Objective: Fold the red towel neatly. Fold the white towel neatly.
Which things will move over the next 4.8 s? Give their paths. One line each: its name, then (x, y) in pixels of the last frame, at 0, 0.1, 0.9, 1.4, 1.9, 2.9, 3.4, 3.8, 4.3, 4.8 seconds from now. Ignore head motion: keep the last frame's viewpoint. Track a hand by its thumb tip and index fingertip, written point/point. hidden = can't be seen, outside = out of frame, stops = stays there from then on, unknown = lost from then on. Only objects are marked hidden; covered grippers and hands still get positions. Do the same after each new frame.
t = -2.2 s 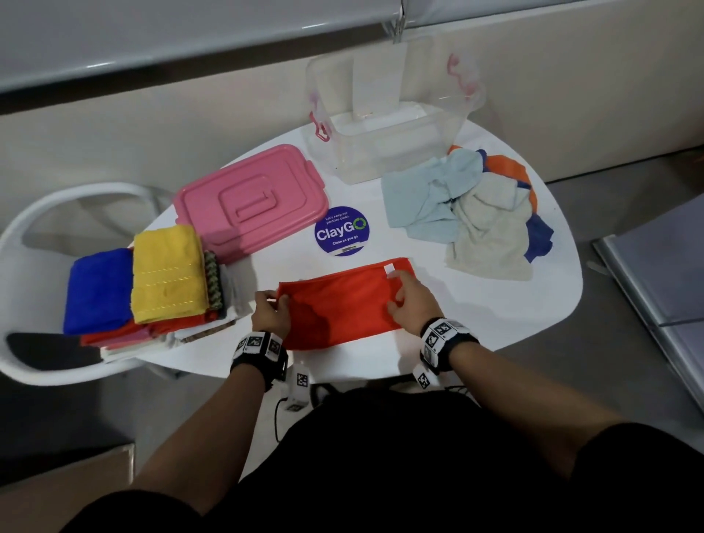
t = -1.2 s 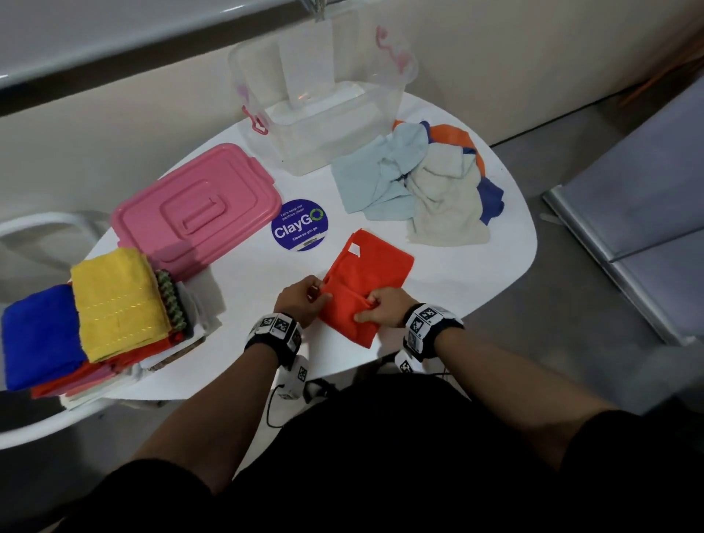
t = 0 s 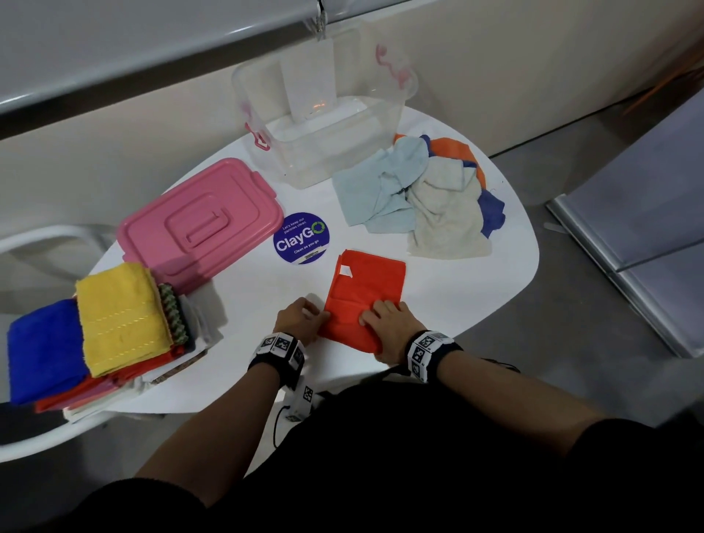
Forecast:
red towel: (362, 298) (363, 295) (360, 286) (360, 286) (336, 276) (51, 325) (81, 321) (103, 324) (45, 339) (45, 339)
left hand: (330, 311)/(317, 312) (339, 313)/(322, 298) (336, 276)/(326, 286) (349, 277)/(328, 281) (323, 251)/(302, 249) outside (16, 326)/(20, 299) (49, 327)/(46, 301) (83, 304)/(86, 291) (312, 277)/(316, 270)
right hand: (378, 353)/(366, 323) (374, 346)/(371, 326) (388, 266)/(393, 279) (385, 273)/(383, 262) (341, 250)/(340, 256) (21, 306)/(40, 283) (86, 323)/(78, 300) (99, 340)/(91, 303) (155, 270)/(152, 257) (414, 241)/(415, 222)

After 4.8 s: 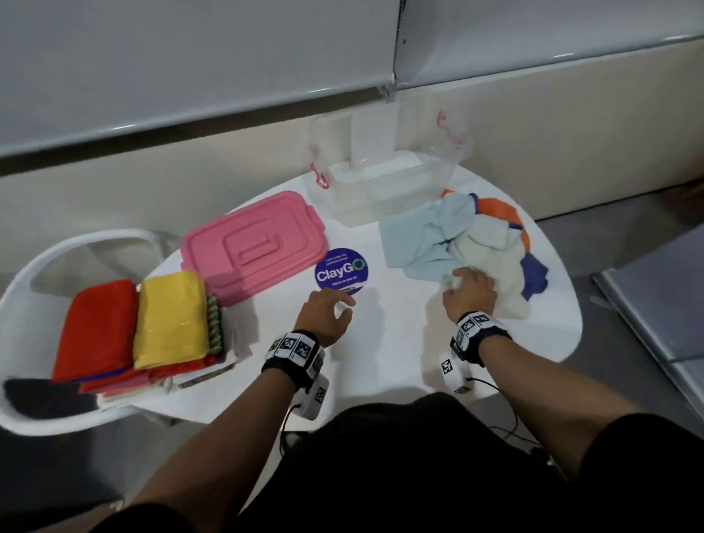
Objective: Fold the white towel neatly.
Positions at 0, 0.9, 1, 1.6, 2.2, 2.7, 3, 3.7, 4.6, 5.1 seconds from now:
white towel: (492, 258) (470, 263) (466, 239) (399, 207) (336, 240) (359, 281) (361, 281) (348, 219) (375, 339) (373, 339)
left hand: (347, 312)/(351, 305) (481, 243)/(474, 236) (461, 227)/(467, 220) (365, 172)/(371, 164) (281, 212)/(291, 220) (330, 292)/(320, 287) (307, 283)/(308, 280) (267, 229)/(282, 226) (334, 348)/(324, 356) (310, 339)/(309, 341)
right hand: (451, 292)/(454, 274) (489, 236)/(481, 232) (482, 233)/(487, 222) (475, 165)/(469, 162) (381, 251)/(380, 213) (402, 209)/(398, 236) (388, 216)/(406, 237) (429, 186)/(431, 207) (442, 334)/(449, 350) (445, 338)/(445, 344)

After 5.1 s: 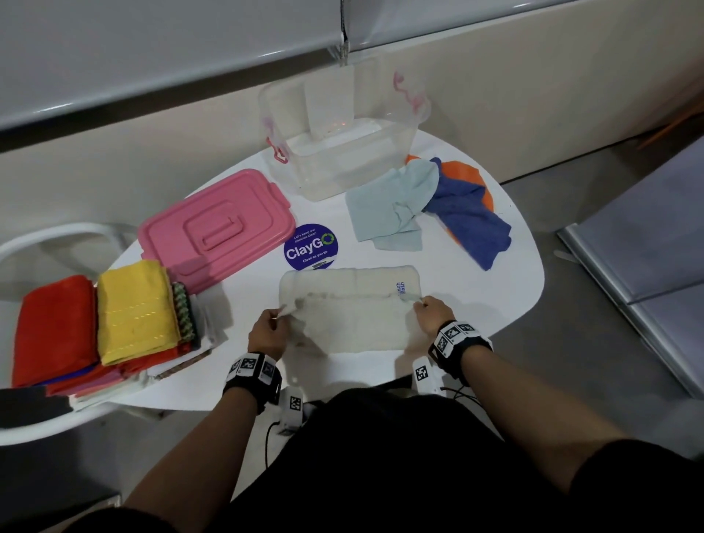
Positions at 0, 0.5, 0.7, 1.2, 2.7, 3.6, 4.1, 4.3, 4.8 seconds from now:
white towel: (350, 310) (351, 318) (353, 314) (354, 311) (334, 320) (354, 308) (354, 308) (357, 303) (356, 290)
left hand: (285, 316)/(285, 318) (299, 315)/(291, 318) (287, 299)/(285, 309) (290, 293)/(282, 286) (273, 357)/(259, 355) (317, 313)/(314, 315) (321, 312)/(312, 310) (333, 359)/(339, 331) (343, 303)/(339, 301)
right hand: (418, 302)/(419, 307) (409, 296)/(409, 297) (414, 279)/(414, 287) (419, 278)/(415, 267) (334, 417)/(325, 383) (372, 335)/(370, 339) (376, 329)/(374, 321) (374, 354)/(362, 343) (371, 331)/(373, 306)

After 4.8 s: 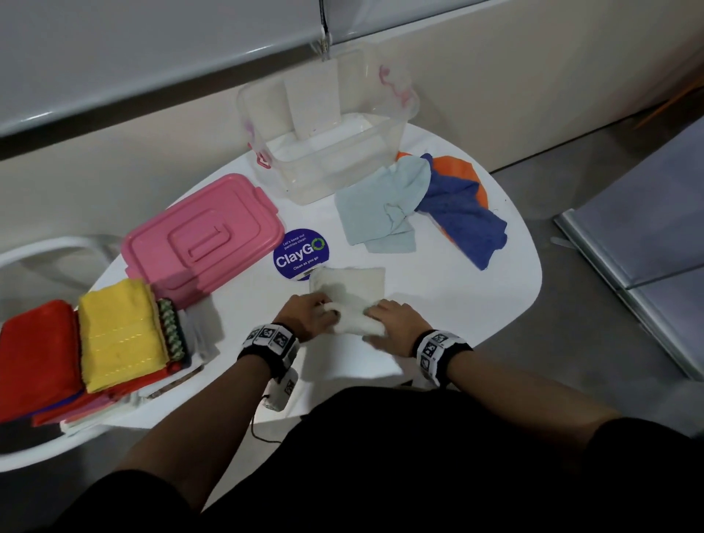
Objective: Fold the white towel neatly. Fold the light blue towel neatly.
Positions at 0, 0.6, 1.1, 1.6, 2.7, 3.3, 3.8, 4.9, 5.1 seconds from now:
white towel: (349, 299) (348, 285) (351, 287) (365, 295) (102, 308) (93, 339) (118, 326) stops
left hand: (336, 313)/(331, 311) (314, 280)/(312, 296) (317, 279)/(302, 296) (366, 292)/(343, 289) (84, 344)/(64, 333) (55, 348)/(43, 324) (52, 352)/(45, 328) (300, 294)/(304, 294) (344, 264)/(344, 257)
right hand: (365, 341)/(367, 314) (373, 272)/(379, 275) (373, 270)/(381, 255) (372, 313)/(365, 267) (117, 277)/(125, 269) (79, 336)/(71, 297) (95, 338)/(82, 308) (384, 260)/(380, 245) (411, 265)/(401, 241)

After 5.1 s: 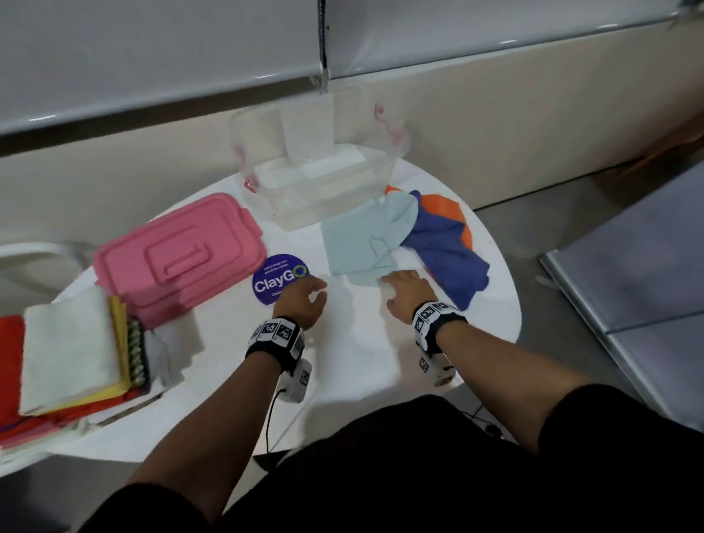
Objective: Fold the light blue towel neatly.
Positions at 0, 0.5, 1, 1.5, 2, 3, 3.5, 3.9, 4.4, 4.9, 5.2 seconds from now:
light blue towel: (367, 236) (369, 245) (350, 270) (277, 289) (252, 284) (309, 241) (333, 360) (336, 356) (318, 352) (324, 349) (315, 332)
left hand: (324, 295)/(324, 288) (367, 291)/(360, 277) (312, 299)/(314, 294) (236, 242)/(249, 263) (231, 296)/(237, 285) (146, 242)/(144, 234) (254, 440)/(255, 433) (304, 340)/(307, 326) (269, 319)/(267, 305) (304, 320)/(297, 323) (302, 267)/(305, 268)
right hand: (391, 301)/(383, 276) (404, 310)/(400, 285) (386, 305)/(386, 300) (307, 245)/(310, 237) (235, 237)/(231, 222) (469, 192)/(477, 182) (452, 367)/(445, 363) (444, 345)/(434, 341) (401, 339)/(414, 364) (336, 368)/(347, 382) (329, 330)/(323, 340)

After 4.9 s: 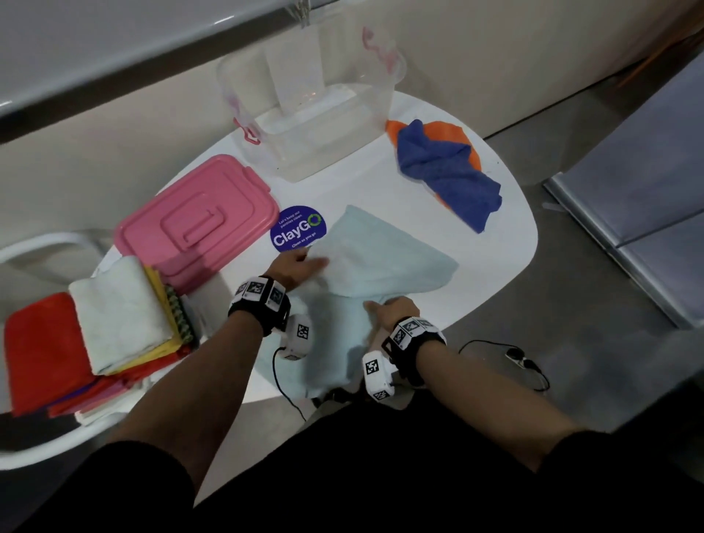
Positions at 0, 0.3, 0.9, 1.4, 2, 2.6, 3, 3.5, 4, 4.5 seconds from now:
light blue towel: (352, 288) (342, 271) (324, 211) (331, 224) (328, 202) (339, 204) (357, 224) (357, 263) (364, 276) (360, 282)
left hand: (330, 259)/(323, 265) (325, 198)/(326, 202) (252, 152)/(246, 161) (235, 159)/(232, 152) (238, 184)/(234, 170) (244, 195)/(239, 183) (251, 224)/(247, 214) (283, 241)/(278, 239) (305, 311)/(307, 306) (325, 293)/(292, 283)
right hand: (366, 302)/(378, 315) (356, 264)/(351, 277) (387, 168)/(401, 173) (402, 162)/(414, 160) (408, 143)/(411, 127) (420, 154)/(418, 146) (451, 173)/(458, 167) (412, 216)/(411, 208) (438, 273)/(434, 270) (417, 286)/(398, 267)

